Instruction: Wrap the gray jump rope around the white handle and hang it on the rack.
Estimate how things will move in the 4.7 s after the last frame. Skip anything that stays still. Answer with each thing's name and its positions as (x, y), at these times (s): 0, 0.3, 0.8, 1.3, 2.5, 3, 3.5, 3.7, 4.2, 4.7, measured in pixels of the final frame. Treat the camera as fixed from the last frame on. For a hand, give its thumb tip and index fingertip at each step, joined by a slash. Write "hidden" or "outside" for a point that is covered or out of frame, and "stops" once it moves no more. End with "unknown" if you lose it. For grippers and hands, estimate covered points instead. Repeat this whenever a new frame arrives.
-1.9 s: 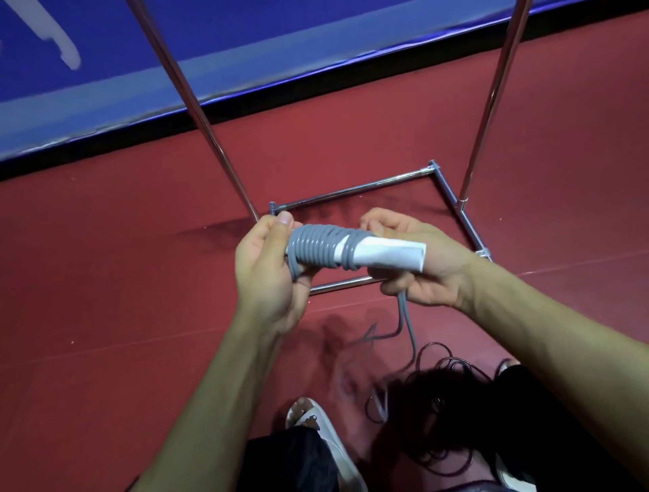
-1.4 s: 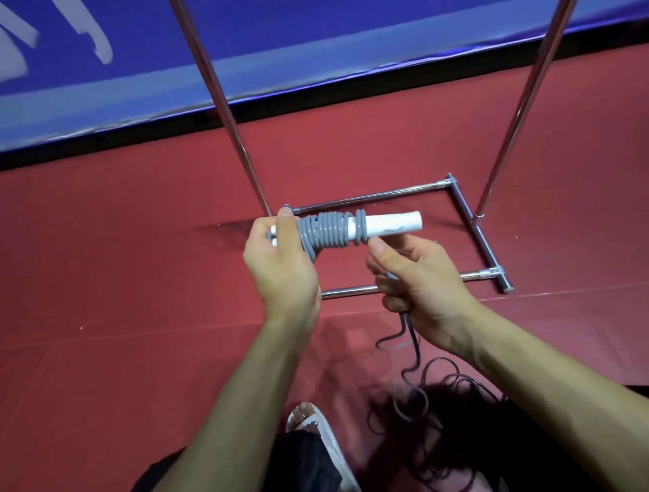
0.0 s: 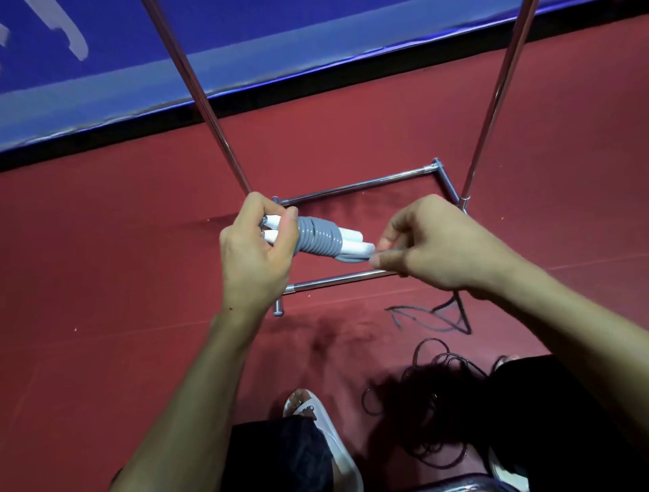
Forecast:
gray jump rope with white handles: (319, 237) (335, 250) (335, 275) (338, 277) (308, 229) (322, 254) (328, 277) (322, 269) (323, 250) (298, 221)
left hand: (287, 209)/(282, 225) (310, 222)/(301, 239) (309, 240)/(301, 255) (306, 233)/(303, 249) (262, 199)/(262, 221) (295, 220)/(287, 240) (301, 234)/(296, 250) (289, 226)/(283, 245) (272, 214)/(266, 235) (252, 215)/(259, 227)
right hand: (367, 258)/(385, 263) (379, 235)/(388, 247) (369, 279)/(370, 266) (385, 273)/(390, 276) (352, 250)/(362, 271) (366, 278)/(366, 264) (377, 280)/(385, 267) (370, 263)/(379, 258) (377, 222)/(367, 227) (337, 234)/(337, 228)

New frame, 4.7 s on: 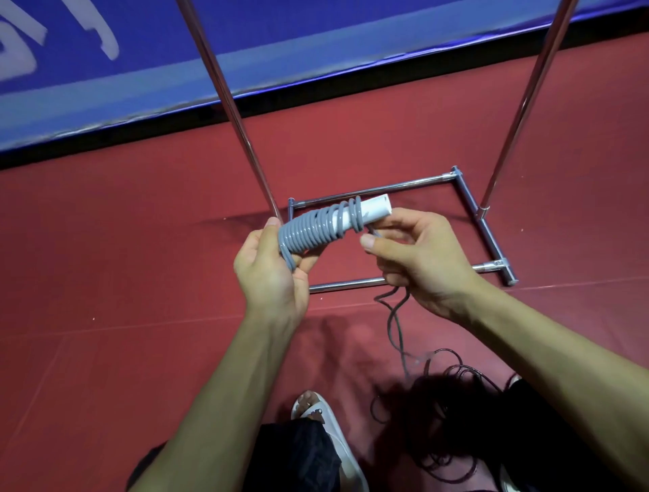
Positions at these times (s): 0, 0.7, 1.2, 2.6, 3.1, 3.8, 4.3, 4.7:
gray jump rope with white handles: (323, 226) (321, 235) (346, 251) (348, 272) (336, 261) (339, 253) (335, 247) (335, 240)
left hand: (278, 218)/(285, 231) (271, 202)/(270, 227) (313, 223)/(304, 244) (319, 235)/(305, 254) (290, 223)/(284, 243) (286, 229)/(286, 246) (281, 226)/(285, 245) (278, 223)/(283, 243)
right hand: (362, 240)/(362, 235) (377, 259)/(377, 265) (398, 254)/(407, 267) (403, 264)/(411, 269) (393, 245)/(402, 237) (388, 231)/(393, 232) (389, 229)/(384, 235) (368, 240)/(370, 212)

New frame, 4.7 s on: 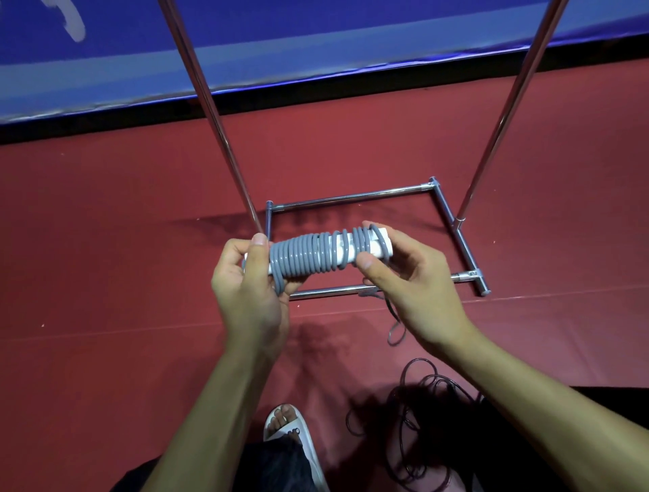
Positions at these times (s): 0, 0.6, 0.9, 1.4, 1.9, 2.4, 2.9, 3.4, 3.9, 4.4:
gray jump rope with white handles: (318, 253) (338, 250) (350, 248) (354, 245) (360, 250) (348, 245) (337, 242) (345, 251) (340, 254) (351, 287)
left hand: (257, 232)/(262, 254) (279, 232)/(286, 253) (296, 230)/(302, 250) (326, 247)/(311, 245) (325, 251)/(313, 248) (304, 243)/(298, 245) (304, 242)/(291, 243) (319, 250)/(301, 250) (319, 250)/(300, 252) (330, 282)/(317, 271)
right hand: (355, 255)/(357, 225) (372, 240)/(359, 226) (374, 236)/(356, 223) (384, 230)/(381, 240) (382, 238)/(383, 234) (373, 250)/(373, 224) (375, 240)/(373, 277) (378, 252)/(399, 278) (388, 256)/(387, 252) (392, 284)/(402, 266)

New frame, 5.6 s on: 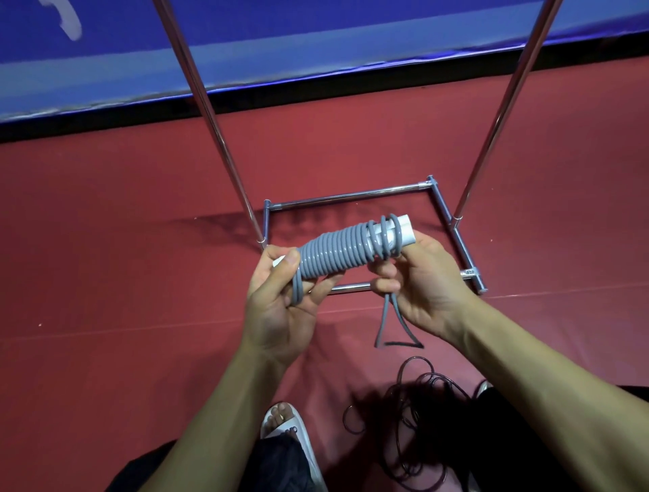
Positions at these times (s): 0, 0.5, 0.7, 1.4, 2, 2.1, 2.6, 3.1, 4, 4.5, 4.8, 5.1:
gray jump rope with white handles: (341, 250) (332, 246) (339, 248) (328, 248) (332, 254) (330, 253) (320, 254) (327, 264) (341, 291) (340, 289) (330, 263) (326, 241)
left hand: (299, 254)/(296, 262) (298, 248)/(287, 256) (299, 250)/(291, 255) (293, 247)/(279, 246) (308, 251)/(295, 248) (305, 248)/(290, 248) (294, 252)/(278, 250) (302, 262)/(288, 256) (304, 281)/(292, 268) (304, 280)/(292, 267) (302, 265)/(280, 250) (286, 243)/(282, 255)
right hand: (374, 241)/(375, 237) (393, 231)/(354, 214) (367, 228)/(361, 221) (367, 236)/(353, 255) (369, 248)/(390, 263) (369, 258)/(388, 257) (409, 253)/(380, 251) (389, 243)/(383, 247) (399, 275)/(393, 268) (392, 274)/(386, 272) (380, 268)/(365, 270) (358, 249)/(354, 257)

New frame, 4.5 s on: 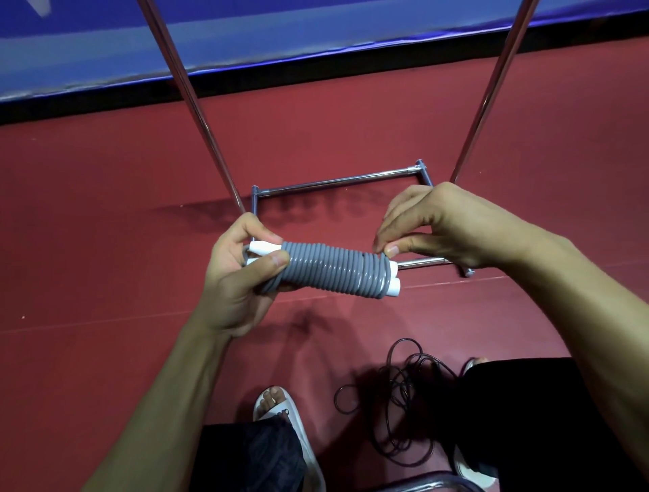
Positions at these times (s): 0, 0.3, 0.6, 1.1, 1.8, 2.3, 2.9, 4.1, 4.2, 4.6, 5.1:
gray jump rope with white handles: (324, 268) (314, 242) (310, 220) (318, 221) (320, 220) (313, 219) (344, 215) (351, 229) (350, 230) (348, 233) (361, 228)
left hand: (287, 259)/(275, 247) (285, 243)/(262, 229) (270, 224)/(265, 235) (284, 220)/(271, 229) (284, 224)/(276, 230) (277, 219)/(265, 223) (312, 212)/(300, 222) (332, 211)/(317, 192) (330, 209)/(315, 192) (334, 209)/(319, 200) (357, 215)/(346, 188)
right hand: (377, 252)/(372, 252) (365, 248)/(351, 249) (343, 228)/(339, 236) (358, 203)/(373, 185) (357, 212)/(355, 176) (355, 219)/(353, 180) (382, 199)/(393, 173) (363, 277)/(352, 270) (352, 289)/(347, 270) (351, 233)/(372, 259) (361, 227)/(353, 242)

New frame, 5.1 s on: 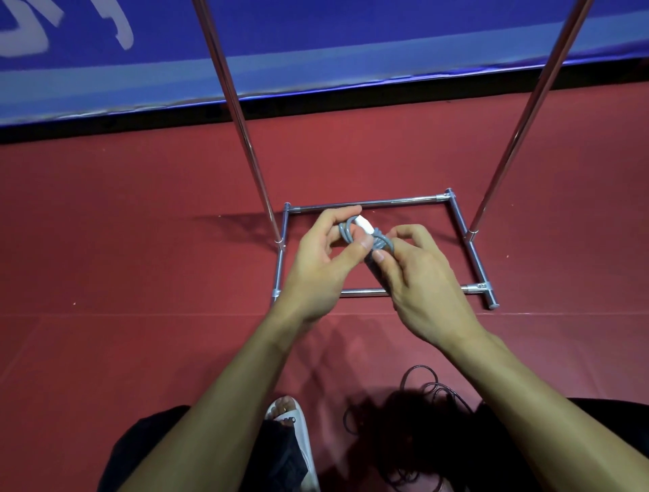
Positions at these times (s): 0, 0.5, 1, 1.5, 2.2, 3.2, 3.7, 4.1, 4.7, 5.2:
gray jump rope with white handles: (377, 250) (369, 257) (377, 280) (382, 287) (386, 284) (396, 292) (396, 297) (391, 299) (383, 285) (376, 284)
left hand: (374, 237)/(366, 213) (360, 250)/(357, 225) (352, 240)/(362, 223) (354, 243)/(371, 227) (363, 243)/(361, 243) (378, 255)/(367, 247) (368, 260)/(361, 256) (367, 263)/(356, 247) (356, 250)/(327, 238) (354, 253)/(326, 234)
right hand: (377, 248)/(370, 261) (360, 267)/(362, 275) (365, 267)/(396, 293) (354, 264)/(345, 242) (367, 239)/(364, 242) (371, 237)/(367, 242) (362, 254)/(363, 256) (358, 250)/(373, 262) (346, 271)/(364, 277) (351, 278)/(378, 290)

